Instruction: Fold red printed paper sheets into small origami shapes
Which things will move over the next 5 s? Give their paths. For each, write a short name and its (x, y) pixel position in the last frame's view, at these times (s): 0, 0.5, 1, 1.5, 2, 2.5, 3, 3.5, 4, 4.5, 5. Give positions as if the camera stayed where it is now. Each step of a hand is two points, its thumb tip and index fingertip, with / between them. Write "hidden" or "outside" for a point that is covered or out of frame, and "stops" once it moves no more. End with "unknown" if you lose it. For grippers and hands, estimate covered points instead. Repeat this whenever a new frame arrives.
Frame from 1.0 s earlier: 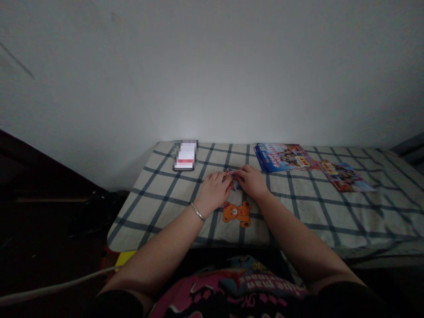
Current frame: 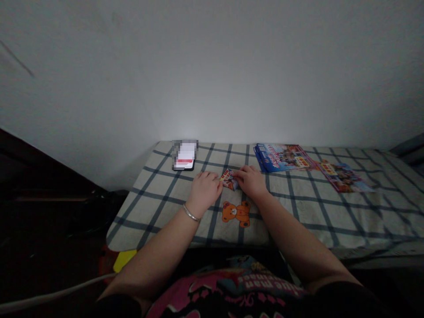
left hand: (222, 182)/(219, 185) (226, 187)/(230, 177) (228, 188)/(229, 179) (227, 187)/(230, 178) (225, 185)/(229, 179) (225, 184)/(226, 175) (224, 185)/(222, 177) (220, 180)/(221, 179) (219, 176)/(220, 176) (219, 176)/(221, 176) (216, 179)/(217, 180)
right hand: (235, 177)/(233, 175) (234, 176)/(231, 173) (234, 180)/(231, 179) (241, 178)/(238, 177) (246, 175)/(244, 176) (236, 180)/(235, 178) (235, 182)/(233, 181) (235, 181)/(233, 180) (238, 176)/(235, 176) (241, 173)/(237, 174) (238, 177)/(234, 175)

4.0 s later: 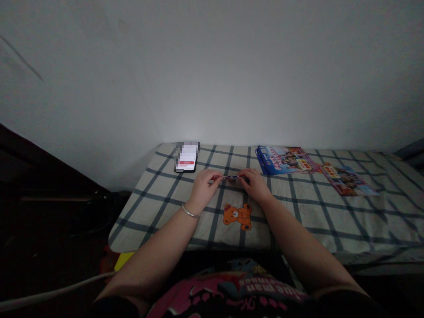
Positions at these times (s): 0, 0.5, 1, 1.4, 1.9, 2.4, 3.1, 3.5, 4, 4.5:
small folded red printed paper: (231, 178) (231, 180) (230, 183) (229, 184) (231, 189) (233, 186) (230, 184) (231, 184) (229, 181) (231, 180)
left hand: (220, 178)/(222, 178) (220, 178)/(222, 178) (218, 181)/(219, 182) (219, 182)/(223, 183) (221, 185)/(225, 186) (227, 191)/(229, 184) (230, 195)/(229, 180) (231, 199)/(228, 179) (229, 196)/(228, 180) (226, 185)/(226, 183)
right hand: (240, 178)/(236, 178) (243, 175)/(239, 176) (239, 179)/(236, 177) (237, 180)/(232, 171) (235, 183)/(234, 178) (240, 178)/(242, 179) (237, 183)/(236, 179) (236, 190)/(234, 179) (233, 190)/(229, 188) (237, 185)/(234, 185)

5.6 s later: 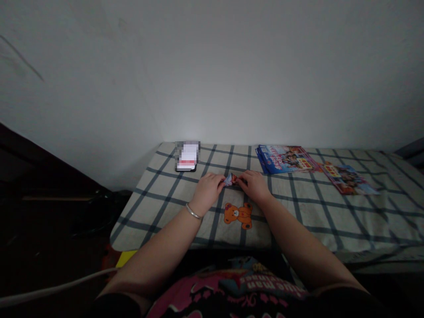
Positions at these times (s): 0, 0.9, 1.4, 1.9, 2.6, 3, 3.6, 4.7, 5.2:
left hand: (224, 183)/(225, 182) (224, 183)/(223, 184) (225, 184)/(224, 185) (226, 186)/(226, 186) (224, 184)/(227, 181) (224, 183)/(228, 180) (228, 191)/(237, 185) (224, 188)/(225, 188) (221, 185)/(226, 181)

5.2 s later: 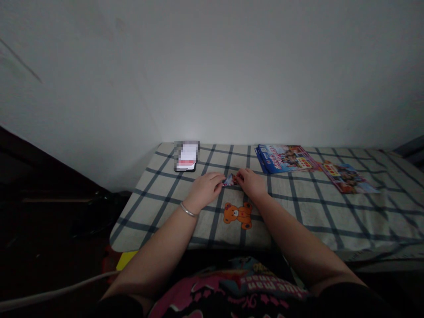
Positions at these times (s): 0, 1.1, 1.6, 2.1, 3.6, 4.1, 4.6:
left hand: (220, 185)/(226, 181) (228, 191)/(234, 186) (228, 190)/(233, 186) (227, 190)/(233, 186) (224, 188)/(233, 185) (223, 188)/(232, 181) (223, 189)/(232, 179)
right hand: (236, 177)/(238, 178) (240, 188)/(234, 185) (242, 190)/(234, 184) (248, 189)/(238, 183) (238, 182)/(236, 177) (238, 183)/(233, 178) (237, 185)/(232, 180)

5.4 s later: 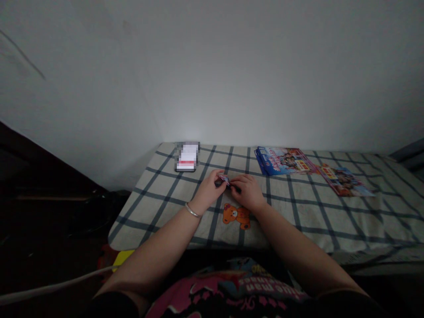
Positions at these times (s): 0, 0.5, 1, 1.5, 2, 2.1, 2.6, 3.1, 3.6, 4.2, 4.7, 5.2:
small folded red printed paper: (225, 179) (225, 178) (228, 181) stops
left hand: (226, 183)/(224, 172) (227, 184)/(226, 175) (226, 184)/(228, 175) (227, 184)/(233, 177) (225, 184)/(234, 183) (225, 184)/(233, 185) (225, 189)/(233, 186) (224, 190)/(231, 188) (224, 188)/(230, 185) (224, 189)/(229, 184) (225, 188)/(228, 184) (226, 187)/(224, 189)
right hand: (232, 187)/(228, 185) (231, 188)/(229, 188) (234, 186)/(231, 181) (237, 182)/(234, 179) (239, 182)/(234, 182) (239, 182)/(234, 182) (237, 185)/(234, 182) (231, 189)/(230, 181) (230, 189)/(230, 181) (231, 189)/(229, 179) (230, 191)/(236, 187) (230, 190)/(236, 187)

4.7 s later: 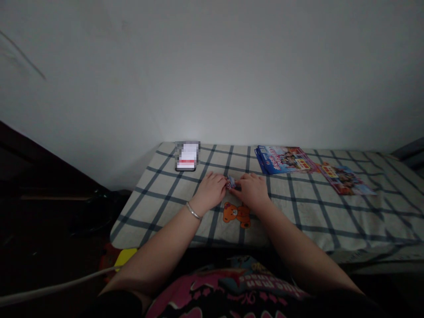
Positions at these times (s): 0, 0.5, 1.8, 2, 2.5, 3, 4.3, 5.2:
right hand: (231, 190)/(236, 186) (230, 189)/(236, 186) (230, 185)/(235, 186) (230, 186)/(234, 188) (231, 184)/(230, 182) (231, 184)/(231, 185) (236, 180)/(236, 182) (236, 180)/(235, 182)

